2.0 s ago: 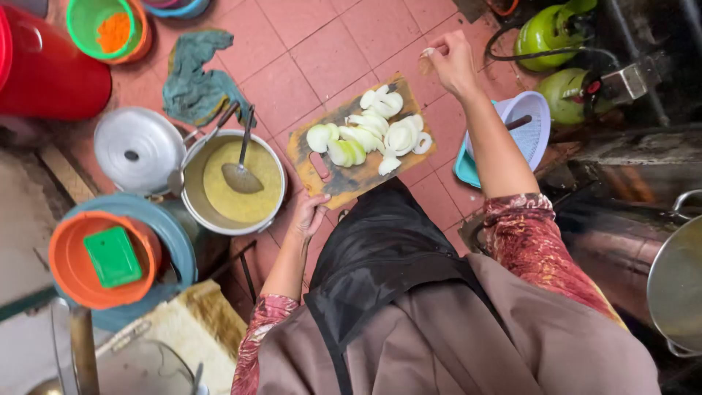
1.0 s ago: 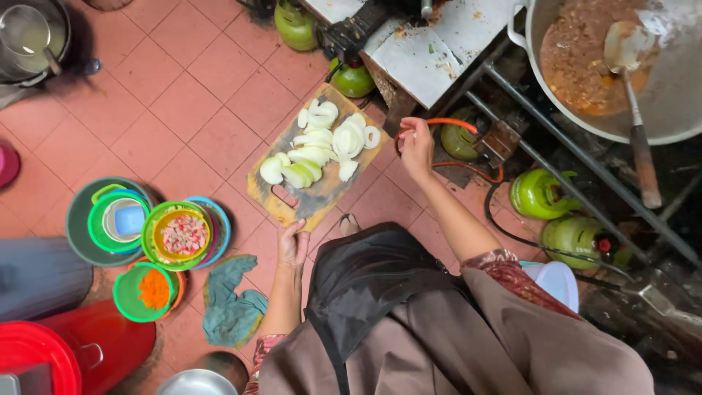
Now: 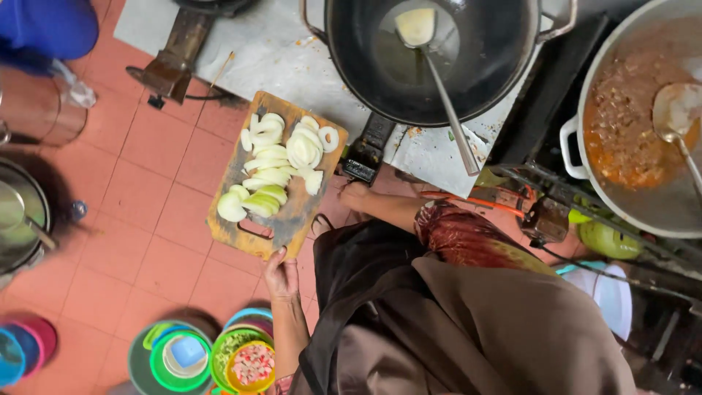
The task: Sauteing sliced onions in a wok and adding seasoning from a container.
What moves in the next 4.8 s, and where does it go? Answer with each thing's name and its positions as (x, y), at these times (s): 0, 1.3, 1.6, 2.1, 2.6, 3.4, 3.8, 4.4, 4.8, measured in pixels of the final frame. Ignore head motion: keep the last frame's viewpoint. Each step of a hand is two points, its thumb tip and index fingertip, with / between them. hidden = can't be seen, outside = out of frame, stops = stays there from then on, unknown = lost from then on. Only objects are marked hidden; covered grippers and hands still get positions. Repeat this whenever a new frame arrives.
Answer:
wooden cutting board: (278, 176) (290, 97) (275, 96) (279, 91) (319, 72) (317, 52) (271, 46) (238, 74) (247, 69)
sliced onions: (279, 161) (297, 81) (281, 81) (285, 76) (335, 53) (399, 36) (393, 37) (406, 13) (397, 38)
long metal wok spatula: (441, 88) (430, 76) (443, 61) (475, 69) (452, 90) (469, 99) (463, 112) (435, 74) (410, 80)
left hand: (283, 250)/(268, 230) (255, 158)/(252, 135) (246, 160)/(240, 138) (246, 151)/(241, 127) (293, 117)/(289, 97) (309, 70)/(303, 58) (264, 79)/(257, 60) (220, 117)/(215, 95) (225, 113)/(222, 89)
right hand: (347, 199)/(343, 194) (438, 144)/(447, 133) (445, 144)/(455, 131) (483, 159)/(495, 130) (466, 157)/(476, 135) (494, 166)/(491, 138) (503, 156)/(505, 149) (437, 138)/(435, 136) (426, 139)/(429, 137)

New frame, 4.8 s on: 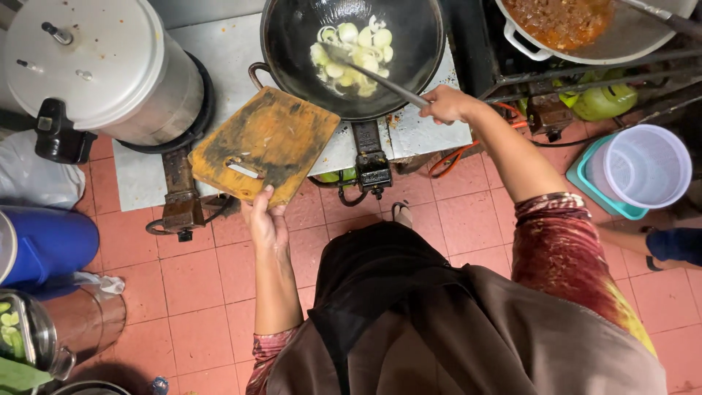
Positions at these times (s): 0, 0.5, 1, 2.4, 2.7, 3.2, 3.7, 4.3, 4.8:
wooden cutting board: (264, 147) (264, 154) (277, 153) (591, 344) (679, 381) outside outside outside outside
sliced onions: (352, 55) (349, 49) (350, 53) (553, 174) hidden hidden hidden hidden hidden
long metal wok spatula: (378, 79) (395, 71) (398, 88) (548, 186) hidden hidden hidden hidden hidden
left hand: (269, 189)/(254, 175) (266, 197)/(252, 181) (278, 207)/(264, 190) (563, 335)/(576, 330) (678, 352)/(684, 352) outside outside outside outside
right hand: (420, 111)/(420, 110) (436, 97)/(433, 88) (444, 121)/(441, 106) outside outside outside outside outside outside

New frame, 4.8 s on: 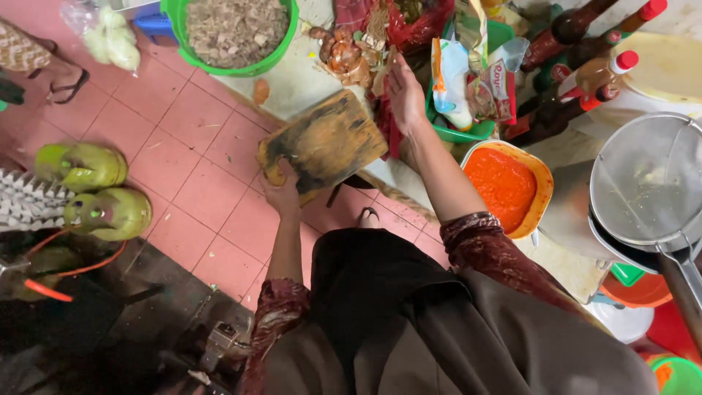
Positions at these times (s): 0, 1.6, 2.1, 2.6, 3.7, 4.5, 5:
wooden cutting board: (322, 146) (384, 118) stops
white tub with cream lid: (656, 71) (662, 65) (581, 52) (472, 35) (344, 71) stops
translucent square lid: hidden hidden outside hidden (645, 88) (683, 64) (638, 71)
left hand: (288, 169)/(268, 163) (653, 38)/outside (610, 14)/outside outside (498, 28)/outside (660, 74)/(655, 48) (599, 75)/(587, 40)
right hand: (405, 69)/(397, 55) outside/(696, 100) unknown

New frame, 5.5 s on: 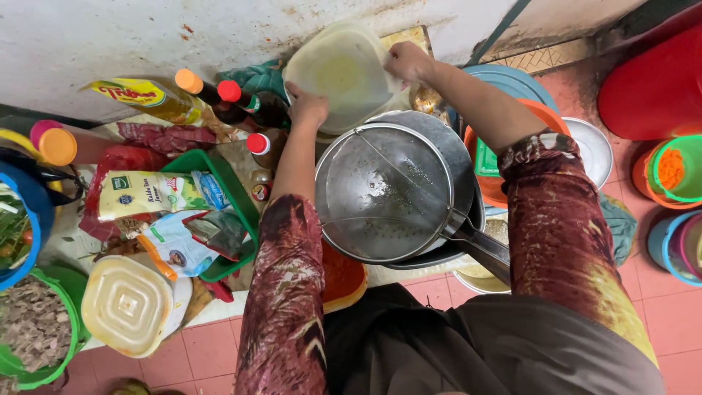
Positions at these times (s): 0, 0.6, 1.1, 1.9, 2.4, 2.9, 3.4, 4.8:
translucent square lid: (340, 77) (335, 78) (344, 64) (473, 34) (619, 227) outside outside outside
tub of brown seasoning paste: (342, 88) (338, 87) (344, 75) (464, 50) (606, 235) outside outside outside
left hand: (324, 98)/(281, 83) (315, 97)/(277, 91) (305, 96)/(294, 91) (414, 36)/(412, 25) (596, 138)/(579, 137) outside outside outside

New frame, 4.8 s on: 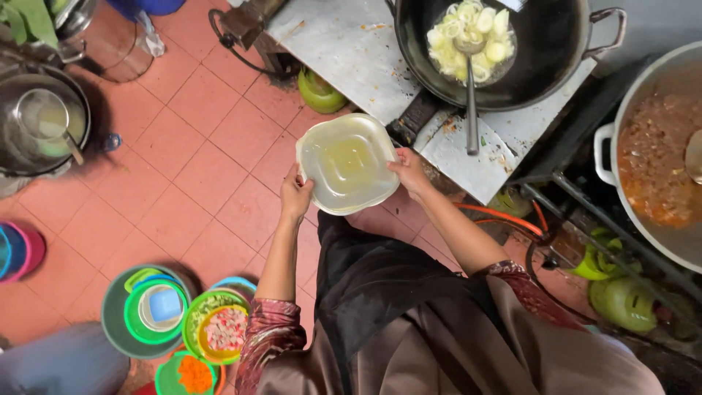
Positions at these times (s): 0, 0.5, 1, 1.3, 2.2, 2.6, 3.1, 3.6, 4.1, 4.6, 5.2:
sliced onions: (471, 42) (471, 42) (471, 42) (471, 42) (468, 19) (458, 19) (443, 19) stops
long metal wok spatula: (471, 93) (471, 93) (471, 93) (475, 79) (490, 52) (525, 44) (495, 116) (462, 85) stops
translucent square lid: (348, 162) (337, 64) (341, 48) (327, 31) (298, 23) (290, 19) (283, 27) (272, 40) (274, 55) (278, 57) (282, 56)
tub of brown seasoning paste: (348, 168) (336, 67) (349, 46) stops
small metal spoon: hidden hidden hidden hidden (354, 72) (354, 72) (354, 72) (354, 72) (353, 67) (356, 65) (350, 52)
left hand: (311, 180)/(303, 158) (305, 63)/(301, 43) (309, 44)/(309, 36) (291, 36)/(288, 29) (260, 29)/(257, 22) (252, 23)/(251, 16) (246, 29)/(245, 22) (236, 42)/(234, 37) (240, 55)/(239, 51) (244, 58)/(243, 52) (250, 57)/(248, 52)
right hand: (386, 163)/(387, 153) (364, 82)/(369, 78) (366, 67)/(378, 48) (465, 126)/(492, 109) (501, 95)/(510, 83) (526, 94)/(541, 77) (478, 163)/(498, 156) (395, 81)/(395, 71) (350, 83)/(350, 83) (355, 76)/(358, 75) (353, 61)/(355, 62)

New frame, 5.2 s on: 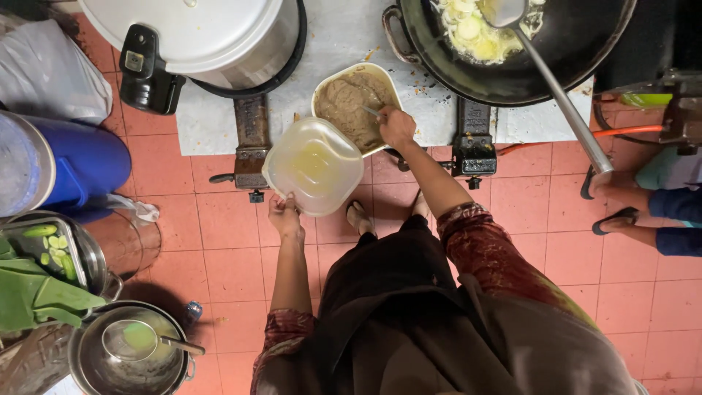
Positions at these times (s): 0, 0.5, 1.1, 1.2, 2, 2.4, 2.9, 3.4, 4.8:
translucent square lid: (313, 166) (306, 159) (314, 152) (315, 151) (317, 149) (306, 152) (299, 165) (297, 166) (327, 146)
small metal spoon: (371, 111) (384, 121) (397, 120) (410, 118) (513, 55) (408, 95) (386, 113) (373, 111) (517, 68)
left hand: (291, 193)/(284, 190) (290, 190)/(282, 188) (296, 185)/(286, 181) (297, 182)/(287, 177) (298, 180)/(286, 173) (289, 185)/(281, 183) (283, 200)/(276, 198) (282, 202)/(273, 200) (307, 177)/(298, 173)
right hand: (381, 117)/(380, 114) (395, 128)/(396, 124) (410, 130)/(412, 125) (421, 127)/(423, 123) (528, 87)/(528, 85) (437, 114)/(433, 109) (397, 125)/(397, 127) (373, 122)/(372, 117) (525, 95)/(525, 81)

